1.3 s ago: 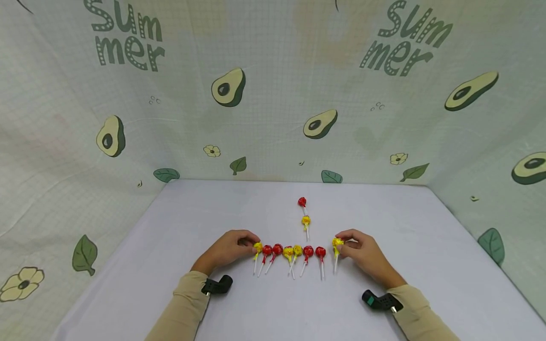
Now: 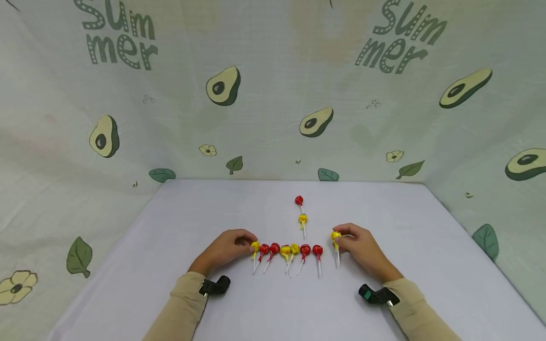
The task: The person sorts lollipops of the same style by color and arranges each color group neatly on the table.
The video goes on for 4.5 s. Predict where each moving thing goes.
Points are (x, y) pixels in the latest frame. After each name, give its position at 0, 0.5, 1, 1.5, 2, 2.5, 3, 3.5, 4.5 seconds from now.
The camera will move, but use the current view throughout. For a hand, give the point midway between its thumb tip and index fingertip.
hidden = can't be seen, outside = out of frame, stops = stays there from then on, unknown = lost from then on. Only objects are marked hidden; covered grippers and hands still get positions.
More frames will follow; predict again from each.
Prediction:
yellow lollipop: (336, 239) (332, 232) (326, 224) (321, 221) (316, 218) (313, 219) stops
right hand: (337, 237) (333, 229) (327, 222) (324, 219) (317, 216) stops

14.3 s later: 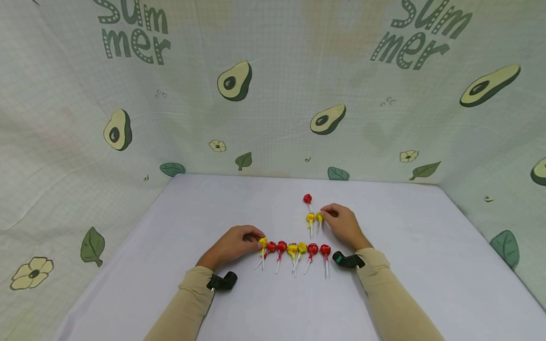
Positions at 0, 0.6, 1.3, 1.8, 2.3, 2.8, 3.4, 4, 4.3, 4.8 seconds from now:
yellow lollipop: (263, 244) (263, 245) (263, 245) (263, 245) (262, 244) (263, 238) (268, 229) (281, 219) (286, 218) (296, 220)
right hand: (323, 214) (322, 217) (322, 215) (325, 213) (330, 214) (335, 220) (337, 243) (331, 250) stops

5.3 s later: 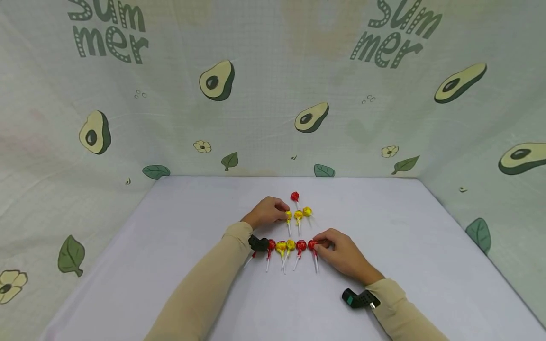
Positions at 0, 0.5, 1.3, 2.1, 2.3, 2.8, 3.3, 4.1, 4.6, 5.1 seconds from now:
red lollipop: (312, 247) (313, 247) (313, 247) (314, 246) (314, 247) (314, 247) (314, 247) (317, 244) (320, 242) (322, 240)
right hand: (317, 248) (317, 248) (315, 247) (315, 248) (315, 248) (315, 248) (317, 248) (319, 244) (321, 240) (323, 238)

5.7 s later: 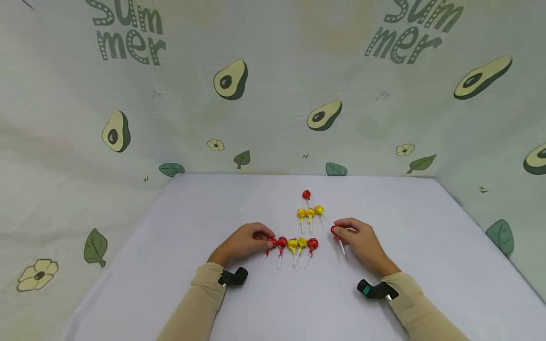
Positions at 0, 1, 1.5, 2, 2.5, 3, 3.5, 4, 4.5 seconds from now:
red lollipop: (335, 232) (339, 212) (338, 205) (331, 197) (323, 194) (322, 192) (318, 194) stops
right hand: (337, 228) (345, 207) (343, 198) (337, 192) (328, 189) (325, 188) (322, 190) (320, 191) (318, 192)

